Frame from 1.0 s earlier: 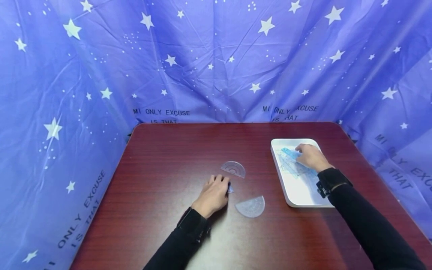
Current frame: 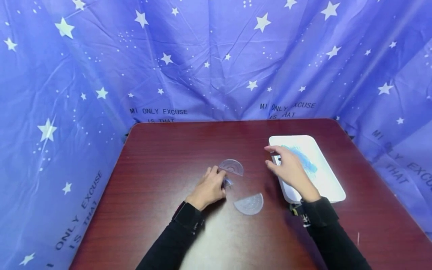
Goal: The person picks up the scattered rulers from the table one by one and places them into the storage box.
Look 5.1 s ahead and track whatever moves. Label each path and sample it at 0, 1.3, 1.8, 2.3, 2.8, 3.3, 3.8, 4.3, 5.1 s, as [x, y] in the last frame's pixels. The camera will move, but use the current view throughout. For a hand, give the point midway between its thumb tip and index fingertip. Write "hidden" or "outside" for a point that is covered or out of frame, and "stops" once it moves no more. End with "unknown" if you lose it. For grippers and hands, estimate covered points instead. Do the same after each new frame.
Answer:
clear plastic protractor: [227, 182] [239, 172] [254, 169] [285, 151] [296, 150] [291, 160] [289, 166] [288, 166] hidden
frosted plastic protractor: [250, 204] [250, 204] [250, 204] [250, 204] [250, 204] [252, 204] [253, 203] [251, 202] [242, 174]
left hand: [227, 184] [242, 172] [244, 175] [241, 186] [244, 195] [249, 204] [250, 208] [248, 208] [244, 180]
right hand: [270, 154] [244, 171] [258, 164] [290, 145] [300, 144] [293, 158] [291, 161] [286, 157] [252, 168]

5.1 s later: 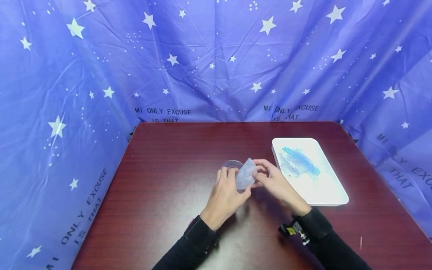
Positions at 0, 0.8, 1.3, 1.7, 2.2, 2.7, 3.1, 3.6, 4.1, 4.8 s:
frosted plastic protractor: [246, 175] [247, 174] [292, 152] [301, 155] [294, 171] [297, 180] [298, 185] hidden hidden hidden
clear plastic protractor: [233, 165] [233, 165] [233, 165] [233, 165] [233, 165] [233, 165] [245, 170] [242, 171] [241, 168] [248, 160]
left hand: [247, 180] [245, 179] [240, 181] [239, 183] [235, 184] [241, 171] [245, 171] [242, 173] [237, 168] [247, 159]
right hand: [256, 168] [258, 171] [293, 151] [300, 156] [297, 179] [299, 184] [298, 188] [297, 182] [285, 172] [251, 161]

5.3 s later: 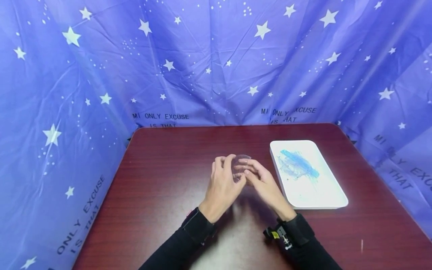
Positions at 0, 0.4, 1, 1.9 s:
clear plastic protractor: [241, 167] [249, 169] [289, 169] [297, 188]
left hand: [242, 166] [248, 171] [232, 180] [219, 185]
right hand: [245, 167] [252, 168] [291, 171] [300, 189]

